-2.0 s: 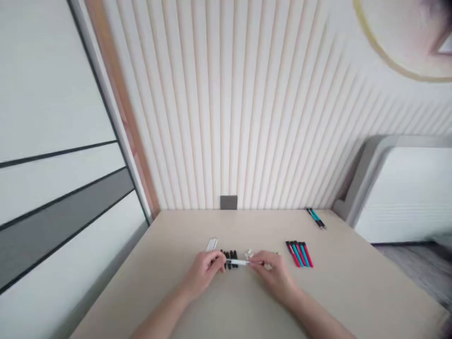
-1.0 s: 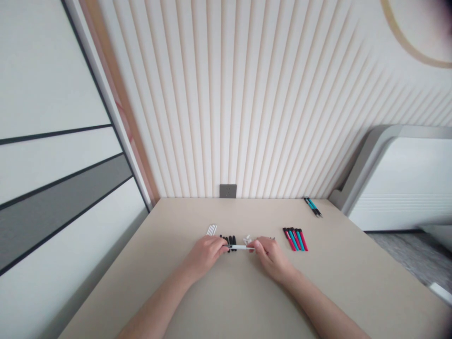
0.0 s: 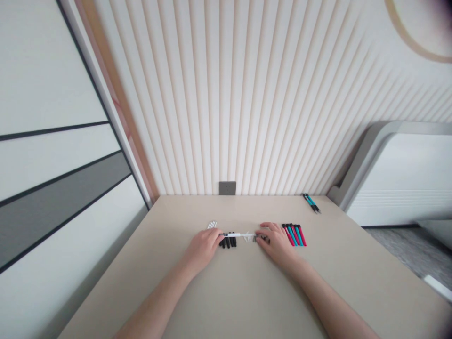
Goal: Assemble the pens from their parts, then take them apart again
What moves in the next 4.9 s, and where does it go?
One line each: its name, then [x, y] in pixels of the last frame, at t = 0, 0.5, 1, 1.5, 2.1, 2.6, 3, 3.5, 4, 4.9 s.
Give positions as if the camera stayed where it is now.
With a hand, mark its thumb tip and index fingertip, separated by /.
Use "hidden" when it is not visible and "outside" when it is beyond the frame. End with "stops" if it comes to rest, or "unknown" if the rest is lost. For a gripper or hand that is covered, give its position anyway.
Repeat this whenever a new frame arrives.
thin white ink refill: [247, 234] [248, 234] [247, 232] [247, 231] [248, 234] [250, 230] [251, 228] [250, 232] [251, 232] [263, 252]
right hand: [260, 238]/[255, 235] [259, 230]/[259, 230] [257, 230]/[257, 229] [258, 230]/[258, 230] [254, 234]/[254, 236] [258, 231]/[255, 233] [260, 229]/[257, 230] [258, 233]/[255, 235] [259, 230]/[255, 238] [266, 225]/[264, 230]

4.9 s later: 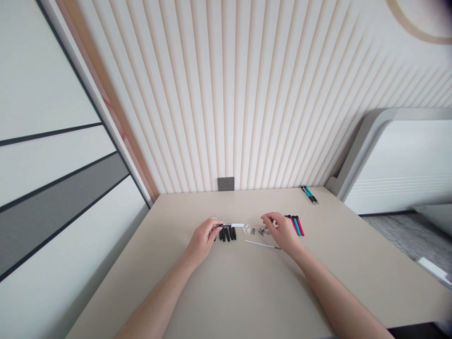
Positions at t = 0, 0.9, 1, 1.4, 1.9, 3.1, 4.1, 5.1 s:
white pen barrel with black clip: [232, 225] [231, 225] [229, 224] [222, 218] [230, 227] [233, 227] [236, 232] [232, 226]
thin white ink refill: [261, 244] [258, 246] [259, 239] [249, 219] [248, 230] [248, 227] [251, 231] [250, 226]
left hand: [220, 228]/[222, 226] [219, 228]/[222, 227] [217, 227]/[220, 225] [211, 223]/[214, 221] [219, 229]/[222, 228] [223, 230]/[224, 229] [224, 236]/[226, 234] [221, 229]/[223, 228]
right hand: [264, 217]/[262, 223] [272, 243]/[271, 249] [273, 236]/[271, 242] [262, 219]/[260, 224] [256, 230]/[252, 234] [256, 229]/[251, 224] [255, 229]/[255, 232] [262, 223]/[257, 222]

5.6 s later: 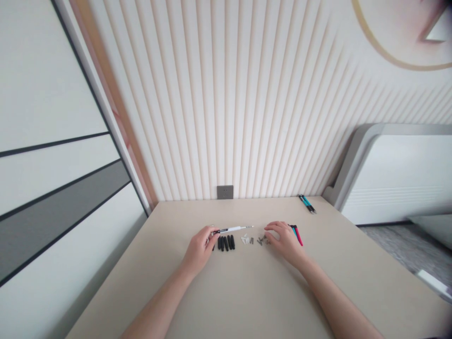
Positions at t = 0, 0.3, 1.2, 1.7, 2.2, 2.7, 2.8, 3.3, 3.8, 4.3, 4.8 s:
black pen grip: [233, 242] [233, 242] [233, 242] [233, 242] [233, 243] [245, 245] [255, 232] [261, 226] [260, 227] [259, 226] [252, 234]
right hand: [268, 233]/[265, 231] [265, 237]/[261, 236] [284, 228]/[282, 226] [242, 248]/[235, 234] [236, 251]/[228, 241] [244, 253]/[239, 241] [253, 240]/[250, 229] [259, 229]/[258, 224] [257, 232]/[257, 226] [262, 228]/[259, 225] [255, 237]/[252, 236]

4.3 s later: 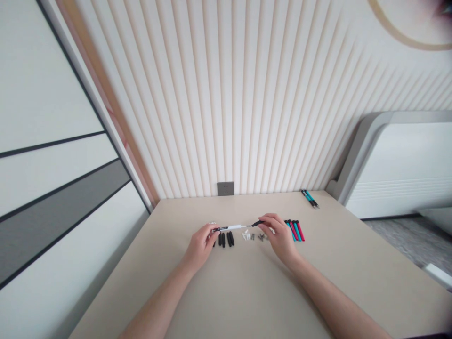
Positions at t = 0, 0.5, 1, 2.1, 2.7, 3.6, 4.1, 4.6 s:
black pen grip: [257, 223] [251, 232] [250, 230] [250, 233] [251, 234] [248, 230] stops
right hand: [262, 225]/[259, 221] [255, 234]/[251, 232] [254, 235]/[251, 226] [255, 234]/[253, 238] [256, 232]/[255, 241] [265, 225]/[263, 224] [262, 229]/[261, 231] [258, 228]/[256, 228]

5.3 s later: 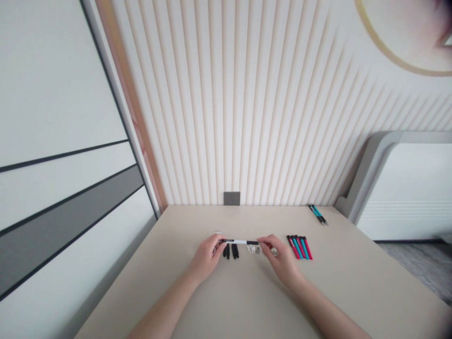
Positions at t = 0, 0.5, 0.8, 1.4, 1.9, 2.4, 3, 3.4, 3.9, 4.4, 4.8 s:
white pen barrel with black clip: [234, 241] [234, 241] [236, 243] [234, 241] [235, 242] [235, 242] [230, 239] [240, 252] [247, 261] stops
black pen grip: [252, 243] [252, 244] [254, 245] [253, 243] [253, 243] [253, 242] [242, 253] [240, 273] [245, 287] [246, 281] [247, 283]
silver cone pen tip: [260, 243] [260, 245] [261, 246] [261, 244] [261, 245] [260, 243] [248, 260] [240, 286] [243, 301] [246, 292] [246, 294]
left hand: [226, 245]/[227, 244] [225, 243]/[226, 244] [226, 245]/[227, 245] [225, 244]/[226, 244] [224, 244]/[226, 244] [224, 244]/[226, 244] [226, 235]/[221, 225] [242, 250]/[244, 243] [249, 264]/[251, 252] stops
right hand: [262, 245]/[258, 244] [260, 247]/[257, 247] [262, 243]/[262, 255] [263, 245]/[260, 250] [263, 246]/[261, 250] [261, 248]/[258, 245] [249, 262]/[250, 264] [250, 264]/[246, 251] [243, 277]/[248, 236] [244, 270]/[251, 234] [244, 270]/[247, 237]

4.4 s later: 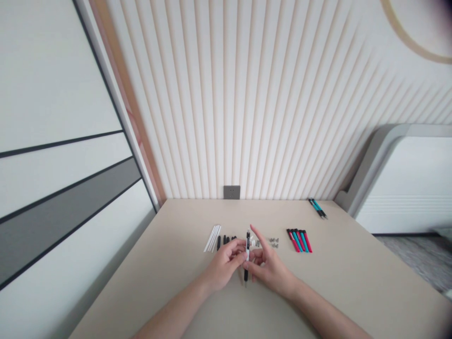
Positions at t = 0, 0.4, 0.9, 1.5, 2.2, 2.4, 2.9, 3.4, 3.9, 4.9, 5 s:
white pen barrel with black clip: [247, 251] [248, 251] [250, 251] [249, 251] [227, 234] [228, 233] [230, 232] [298, 202] [311, 206] stops
black pen grip: [246, 274] [247, 275] [248, 274] [248, 276] [240, 250] [241, 250] [247, 242] [306, 211] [315, 214] stops
silver cone pen tip: [246, 284] [246, 286] [248, 286] [248, 287] [246, 258] [246, 256] hidden hidden hidden hidden hidden
left hand: [248, 255]/[250, 247] [247, 255]/[249, 248] [239, 252]/[247, 250] [240, 251]/[247, 250] [226, 230]/[227, 238] [225, 229]/[226, 237] [227, 233]/[229, 236] [213, 228]/[217, 221] [211, 226]/[213, 223] stops
right hand: [244, 263]/[251, 228] [244, 263]/[247, 231] [248, 263]/[250, 231] [246, 263]/[249, 230] [246, 265]/[242, 257] [248, 260]/[248, 265] [254, 248]/[254, 256] [310, 218]/[308, 224] [318, 220]/[318, 224] stops

